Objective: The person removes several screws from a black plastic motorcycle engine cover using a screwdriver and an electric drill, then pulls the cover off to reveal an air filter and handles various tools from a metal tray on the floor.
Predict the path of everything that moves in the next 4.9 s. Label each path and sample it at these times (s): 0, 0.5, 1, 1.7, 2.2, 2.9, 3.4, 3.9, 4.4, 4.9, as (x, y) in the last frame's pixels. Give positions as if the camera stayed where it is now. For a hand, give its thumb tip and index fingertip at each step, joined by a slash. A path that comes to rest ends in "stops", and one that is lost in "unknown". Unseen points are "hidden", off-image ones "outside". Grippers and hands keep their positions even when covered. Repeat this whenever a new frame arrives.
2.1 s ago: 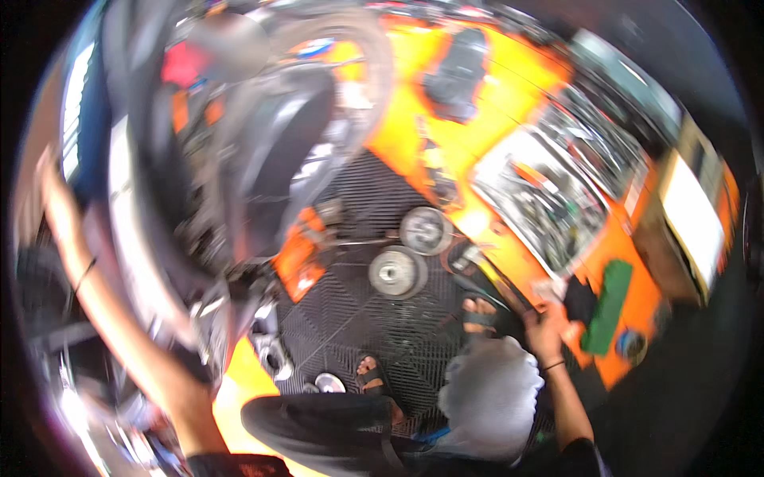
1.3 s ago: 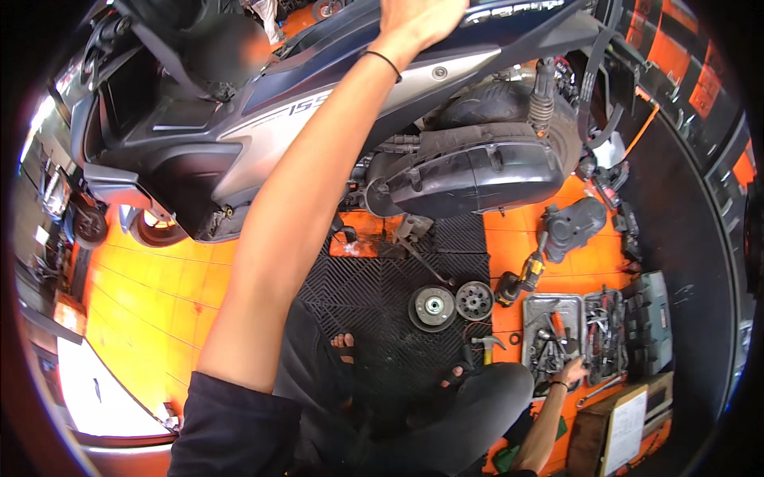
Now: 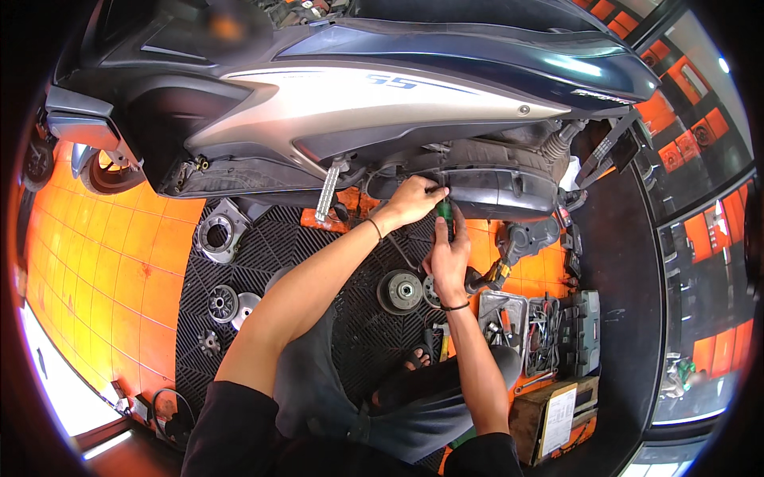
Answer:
green and black screwdriver: (445, 211) (438, 207) (439, 202) (448, 218) (445, 219) (448, 226) (441, 224) (448, 227) (450, 221) (450, 221)
left hand: (447, 191)/(438, 196) (432, 177)/(420, 182) (445, 187)/(437, 197) (460, 194)/(452, 196) (460, 196)/(452, 194) (455, 204)/(448, 201) (453, 199)/(447, 201) stops
right hand: (440, 220)/(450, 208) (440, 206)/(431, 207) (434, 207)/(448, 200) (456, 212)/(446, 216) (461, 216)/(436, 226) (437, 231)/(455, 222) (444, 225)/(437, 224) (441, 227)/(438, 221) (461, 229)/(448, 222) (451, 231)/(464, 221)

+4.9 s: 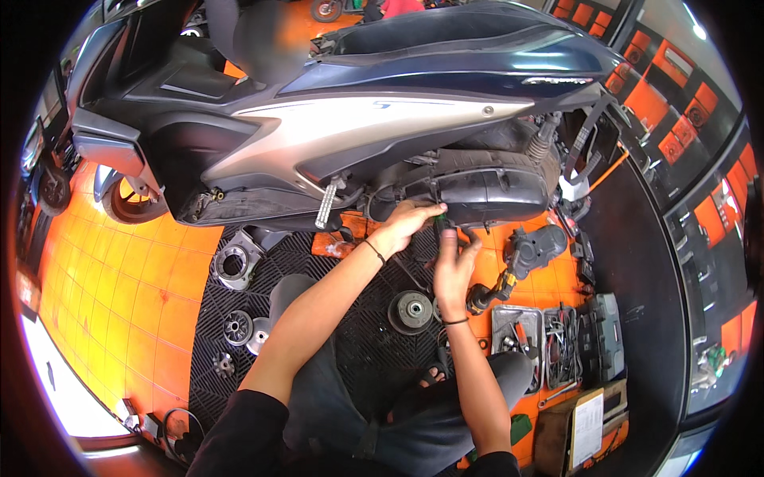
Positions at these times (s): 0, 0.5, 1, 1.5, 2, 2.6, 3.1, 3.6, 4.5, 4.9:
green and black screwdriver: (443, 224) (438, 228) (442, 225) (440, 218) (437, 220) (435, 214) (478, 225) (550, 239) (577, 271) (580, 273)
left hand: (446, 203)/(446, 207) (445, 206)/(448, 210) (436, 202)/(445, 208) (434, 196)/(446, 206) (422, 192)/(429, 177) (410, 189)/(419, 176) (427, 192)/(429, 187) (419, 205)/(422, 193) (302, 252)/(297, 248) (303, 239)/(300, 237)
right hand: (445, 233)/(457, 223) (445, 232)/(445, 227) (443, 233)/(440, 219) (443, 229)/(431, 229) (440, 243)/(451, 212) (421, 239)/(427, 222) (481, 250)/(485, 219) (556, 245)/(556, 232) (583, 281)/(580, 270) (572, 286)/(573, 289)

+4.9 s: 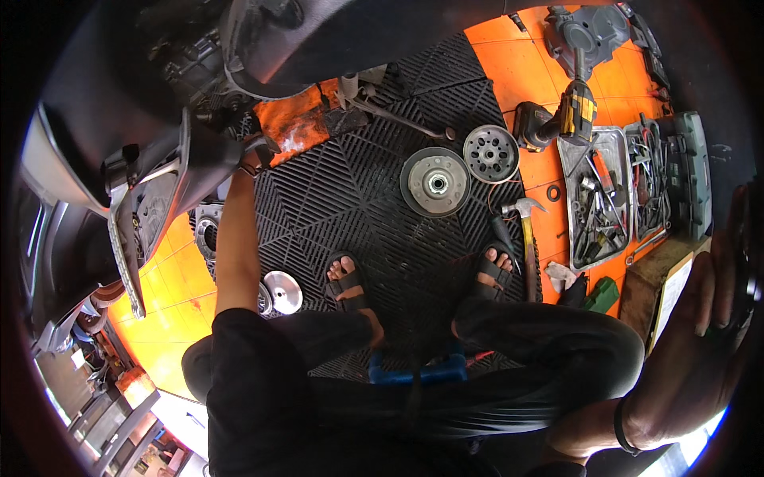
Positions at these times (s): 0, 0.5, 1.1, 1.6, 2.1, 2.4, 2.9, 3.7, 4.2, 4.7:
green and black screwdriver: hidden hidden hidden (748, 252) (742, 219) hidden hidden hidden hidden hidden
metal tray of sockets and pliers: (596, 197) (596, 197) (596, 197) (596, 197) (596, 197) (596, 197) (596, 197) (611, 223) stops
white rag: (561, 275) (561, 275) (561, 275) (561, 275) (561, 275) (561, 275) (558, 280) (545, 268) (539, 299) (504, 380)
left hand: (271, 141)/(268, 139) (269, 148)/(267, 144) (250, 148)/(247, 145) (396, 134)/(388, 126) (577, 206)/(568, 199) (542, 196)/(540, 178) (561, 299)/(565, 281) (565, 232)/(560, 220) (572, 307)/(572, 299) (566, 304)/(565, 290)

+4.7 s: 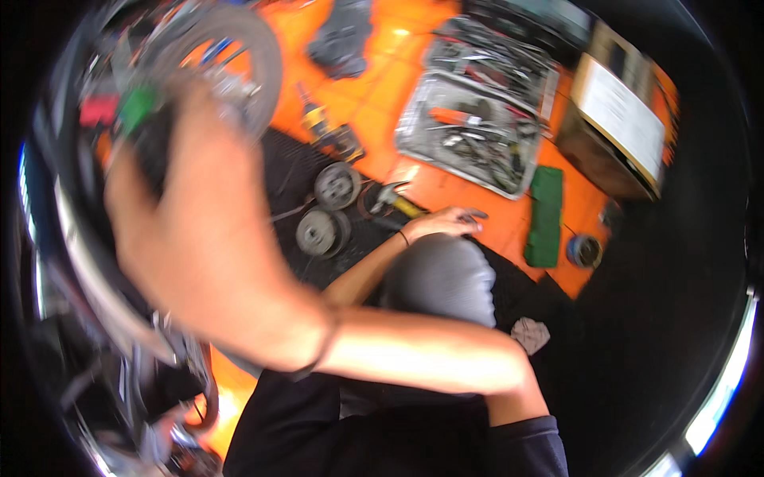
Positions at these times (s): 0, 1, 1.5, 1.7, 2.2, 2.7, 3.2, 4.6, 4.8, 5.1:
green and black screwdriver: (146, 122) (158, 235) (156, 209) (166, 199) (197, 234) (173, 164) (172, 166) (166, 166) (163, 165) (170, 158)
left hand: (480, 233)/(484, 221) (302, 440)/(302, 450) (342, 417)/(343, 420) (379, 425)/(375, 429) (228, 410)/(231, 401) (176, 174)/(123, 168) (180, 160)/(126, 159) (175, 162)/(124, 150) (176, 160)/(142, 142) (169, 158)/(156, 146)
right hand: (145, 150)/(180, 92) (154, 240)/(159, 235) (150, 217)/(157, 210) (157, 205)/(163, 199) (196, 252)/(192, 219) (171, 176)/(173, 148) (170, 177)/(171, 150) (174, 167)/(161, 157) (167, 168)/(158, 148) (163, 138)/(171, 160)

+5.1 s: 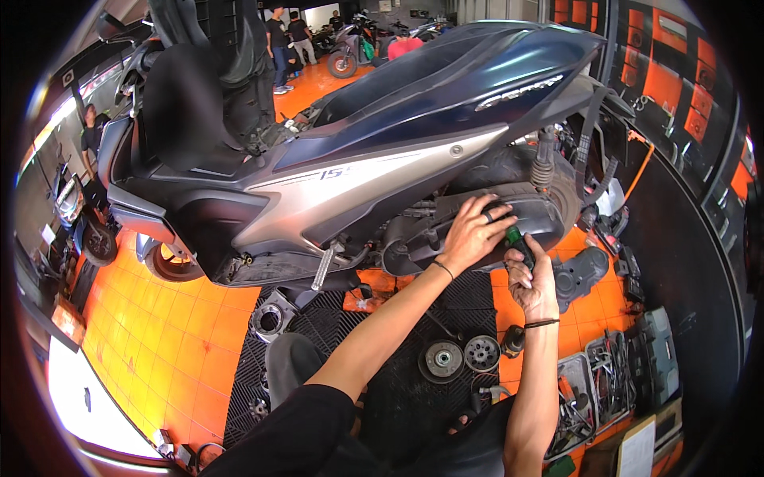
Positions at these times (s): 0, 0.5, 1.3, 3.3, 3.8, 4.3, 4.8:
right hand: (532, 233)/(519, 246) (529, 238)/(522, 242) (514, 254)/(520, 235) (528, 253)/(515, 253) (511, 260)/(523, 245) (520, 265)/(523, 252) (527, 262)/(538, 247)

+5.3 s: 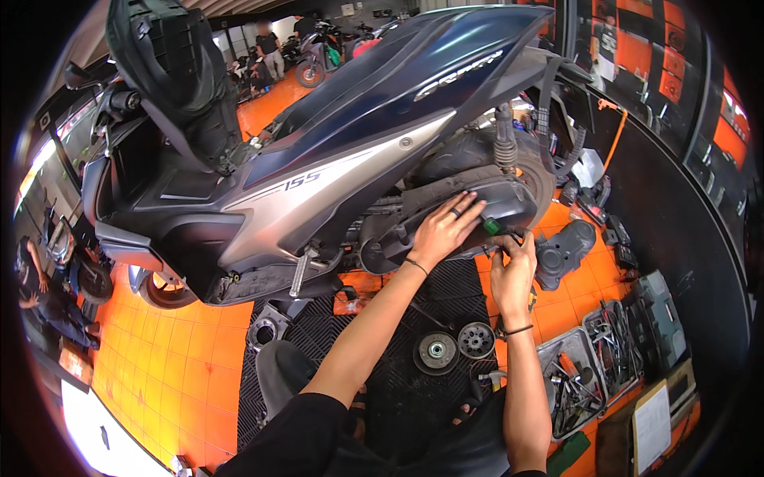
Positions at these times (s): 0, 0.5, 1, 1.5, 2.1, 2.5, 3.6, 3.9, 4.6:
green and black screwdriver: (497, 233) (494, 236) (489, 236) (500, 235) (481, 231) (518, 230) hidden hidden (560, 236)
left hand: (476, 222)/(483, 203) (474, 220)/(479, 206) (477, 221)/(470, 193) (472, 214)/(469, 196) (462, 198)/(453, 195) (467, 192)/(455, 190) (397, 385)/(394, 375) (422, 383)/(404, 381) (538, 387)/(530, 392)
right hand: (501, 254)/(498, 236) (495, 245)/(505, 229) (493, 248)/(496, 226) (501, 251)/(515, 231) (485, 255)/(492, 230) (522, 251)/(536, 232) unknown

